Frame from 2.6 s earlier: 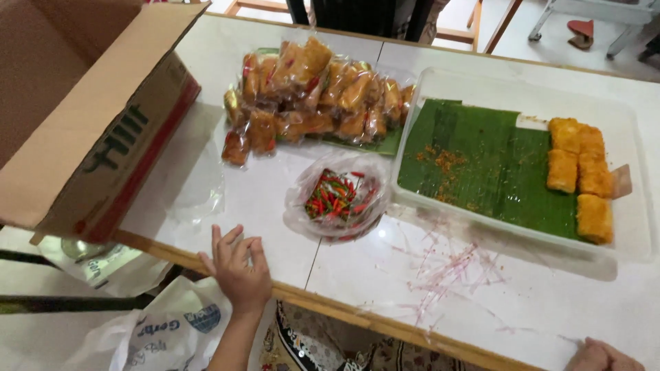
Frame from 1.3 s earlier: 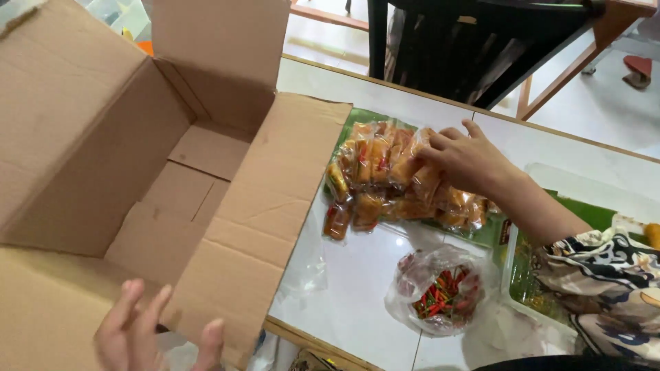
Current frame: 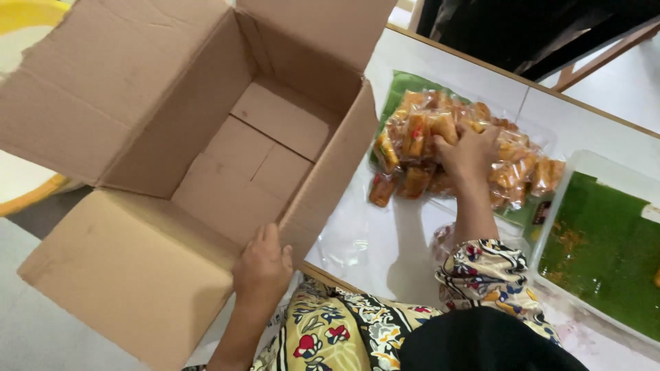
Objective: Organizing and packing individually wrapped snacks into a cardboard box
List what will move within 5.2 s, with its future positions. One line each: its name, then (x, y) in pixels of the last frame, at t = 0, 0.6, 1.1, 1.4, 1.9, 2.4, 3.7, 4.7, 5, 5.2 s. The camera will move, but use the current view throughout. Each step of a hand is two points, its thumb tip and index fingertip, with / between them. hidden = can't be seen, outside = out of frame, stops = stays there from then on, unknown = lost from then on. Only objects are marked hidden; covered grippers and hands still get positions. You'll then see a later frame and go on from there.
open cardboard box: (222, 160) (244, 152) (244, 140) (242, 143) (241, 140) (244, 141) (239, 138) (233, 141) (235, 140) (243, 143)
pair of wrapped snacks: (449, 131) (273, 57) (268, 85) (257, 68) (266, 89) (271, 86) (283, 91) stops
pair of wrapped snacks: hidden hidden hidden hidden hidden hidden (470, 108) (419, 122) (447, 122) (456, 53)
left hand: (289, 248)/(277, 247) (274, 252)/(274, 246) (268, 254)/(264, 249) (266, 254)/(262, 244) (266, 253)/(262, 246) (272, 253)/(266, 248) (279, 258)/(282, 233) (277, 259)/(272, 246) (272, 262)/(268, 248) (275, 263)/(265, 251)
right hand: (437, 136)/(457, 127) (268, 76)/(272, 64) (269, 96)/(273, 84) (253, 78)/(260, 73) (255, 93)/(280, 72) (268, 111)/(280, 70) (449, 130)/(472, 114) (401, 131)/(415, 129) (452, 118)/(480, 108) (460, 58)/(452, 33)

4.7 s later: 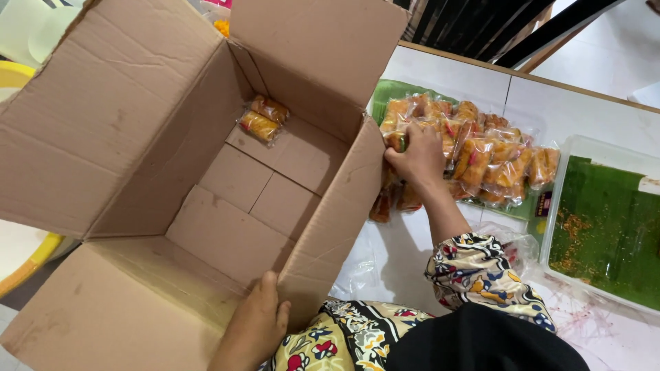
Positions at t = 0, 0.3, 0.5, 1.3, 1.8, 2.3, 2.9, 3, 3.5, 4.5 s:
open cardboard box: (219, 180) (215, 179) (216, 183) (210, 180) (208, 181) (212, 181) (214, 184) (215, 183) (214, 184) (198, 193)
pair of wrapped snacks: (407, 137) (437, 133) (444, 78) (290, 148) (289, 138) (296, 145) stops
pair of wrapped snacks: hidden hidden hidden hidden hidden hidden (443, 136) (444, 135) (482, 152) (229, 142)
left hand: (286, 305)/(278, 293) (282, 311)/(275, 297) (284, 312)/(273, 301) (279, 303)/(271, 294) (282, 305)/(271, 297) (282, 305)/(272, 295) (295, 283)/(286, 274) (296, 283)/(286, 272) (298, 285)/(287, 269) (274, 289)/(280, 278)
right hand: (391, 150)/(405, 146) (441, 132)/(467, 117) (447, 88)/(434, 60) (282, 157)/(278, 155) (275, 151)/(289, 144) (447, 129)/(446, 135) (406, 160)/(429, 140) (408, 157)/(427, 133) (466, 157)/(481, 161) (230, 155)/(232, 147)

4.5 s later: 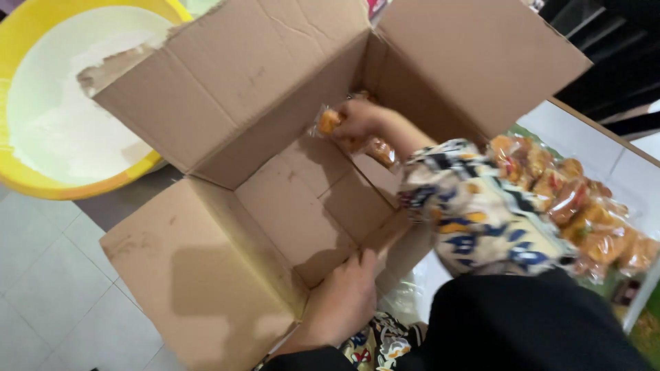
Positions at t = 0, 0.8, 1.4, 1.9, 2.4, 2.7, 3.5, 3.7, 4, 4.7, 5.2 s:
open cardboard box: (315, 165) (311, 165) (312, 164) (311, 164) (312, 164) (312, 163) (314, 157) (310, 155) (311, 152) (309, 151) (313, 148)
pair of wrapped snacks: (333, 122) (327, 119) (338, 104) (325, 121) (318, 129) (326, 126) stops
wrapped snack with green chili: hidden hidden hidden hidden hidden hidden hidden hidden (599, 189) (607, 207) (613, 215)
left hand: (360, 282)/(369, 274) (358, 287)/(366, 268) (361, 285)/(365, 270) (359, 292)/(367, 265) (361, 292)/(365, 263) (362, 292)/(368, 264) (366, 284)/(371, 256) (365, 282)/(371, 259) (371, 278)/(375, 250) (367, 278)/(368, 256) (365, 279)/(366, 254)
right hand: (336, 136)/(337, 128) (309, 121)/(330, 127) (333, 114)/(348, 110) (321, 130)/(335, 130) (329, 150)/(325, 135) (320, 142)/(306, 132) (526, 199)/(554, 180) (522, 188)/(546, 189) (573, 192)/(583, 177) (566, 213)/(606, 205) (610, 211)/(613, 204)

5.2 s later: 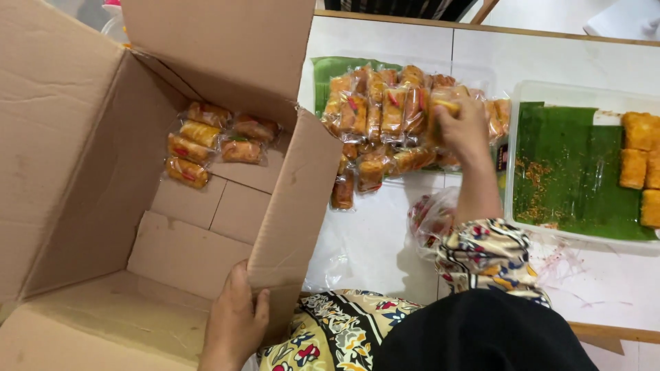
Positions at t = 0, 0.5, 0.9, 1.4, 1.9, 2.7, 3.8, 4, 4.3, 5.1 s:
wrapped snack with green chili: (445, 111) (414, 168) (343, 217) (348, 206) (348, 213) (344, 218) (230, 299) (199, 309) (206, 308) (192, 299)
wrapped snack with red chili: hidden (463, 128) (464, 124) (458, 128) (357, 207) (350, 213) (220, 300) (189, 311) (199, 309) (190, 299)
pair of wrapped snacks: hidden hidden hidden hidden (461, 110) (457, 104) (430, 121) (463, 121) (221, 134) (221, 183)
left hand: (264, 293)/(254, 269) (333, 272)/(316, 228) (356, 228)/(346, 208) (352, 210)/(347, 192) (350, 202)/(350, 191) (343, 211)/(351, 200) (199, 310)/(229, 274) (166, 324)/(193, 286) (164, 333)/(201, 282) (158, 318)/(186, 283)
right hand: (439, 109)/(443, 100) (414, 168)/(417, 170) (464, 119)/(474, 121) (451, 131)/(478, 120) (413, 162)/(416, 148) (446, 118)/(470, 101) (419, 128)/(424, 123) (481, 104)/(466, 100) (234, 173)/(240, 163) (219, 182)/(212, 172)

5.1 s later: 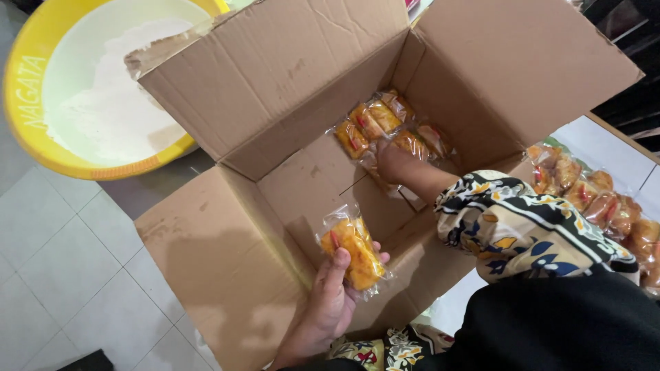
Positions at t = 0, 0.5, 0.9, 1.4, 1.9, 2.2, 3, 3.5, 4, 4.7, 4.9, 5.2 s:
wrapped snack with green chili: (358, 253) (321, 232) (334, 140) (328, 152) (338, 150) (343, 149) stops
wrapped snack with red chili: (352, 250) (316, 228) (331, 137) (323, 154) (323, 158) stops
wrapped yellow snack: (571, 255) (571, 255) (571, 255) (571, 255) (571, 255) (571, 255) (586, 268) (517, 267) (504, 254) (527, 277) (527, 279) (535, 290)
wrapped snack with red chili: hidden hidden hidden hidden hidden hidden (546, 251) (552, 250) (563, 271) (530, 286) (532, 287) (541, 298)
pair of wrapped snacks: (585, 210) (585, 210) (585, 210) (585, 210) (585, 210) (585, 210) (585, 210) (585, 210) (585, 210) (594, 215) (607, 217) (615, 221)
left hand: (343, 252)/(362, 236) (311, 240)/(321, 214) (341, 252)/(338, 228) (348, 253)/(347, 233) (354, 254)/(350, 235) (344, 251)/(344, 232) (537, 306)/(537, 291) (522, 266)/(522, 254) (513, 255)/(510, 244) (558, 288)/(540, 277) (561, 292)/(541, 278) (570, 307)/(551, 287)
right hand: (388, 165)/(382, 152) (326, 261)/(319, 227) (334, 154)/(340, 142) (324, 159)/(333, 156) (305, 155)/(312, 152) (650, 149)/outside (578, 283)/(603, 275) (546, 269)/(567, 253) (578, 275)/(592, 273) (601, 217)/(605, 221) (609, 220)/(640, 220) (614, 208)/(615, 210)

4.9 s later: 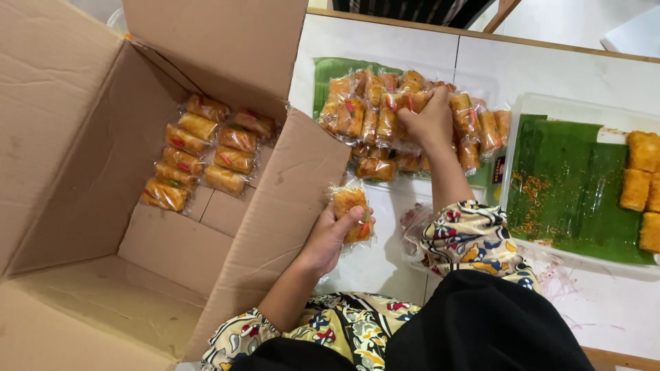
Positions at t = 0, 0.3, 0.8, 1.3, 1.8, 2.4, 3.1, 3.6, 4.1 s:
wrapped yellow snack: (349, 210) (349, 218) (235, 294) (201, 326) (183, 326) (137, 322) (135, 313) (115, 316) (60, 277)
wrapped snack with red chili: (353, 215) (354, 223) (252, 295) (231, 317) (223, 314) (197, 296) (120, 217) (136, 239) (132, 244)
pair of wrapped snacks: (402, 113) (395, 118) (378, 98) (197, 123) (139, 210) (139, 224) stops
left hand: (363, 210)/(361, 202) (366, 222)/(362, 208) (237, 323)/(250, 285) (187, 357)/(207, 303) (158, 353)/(195, 302) (122, 331)/(159, 291) (140, 322)/(140, 295) (123, 319)/(121, 300) (126, 316)/(136, 291)
right hand: (400, 116)/(425, 102) (381, 108)/(391, 108) (363, 113)/(382, 100) (192, 139)/(198, 138) (127, 229)/(134, 202) (35, 251)/(69, 240) (80, 240)/(71, 236) (89, 259)/(101, 229) (78, 269)/(86, 253)

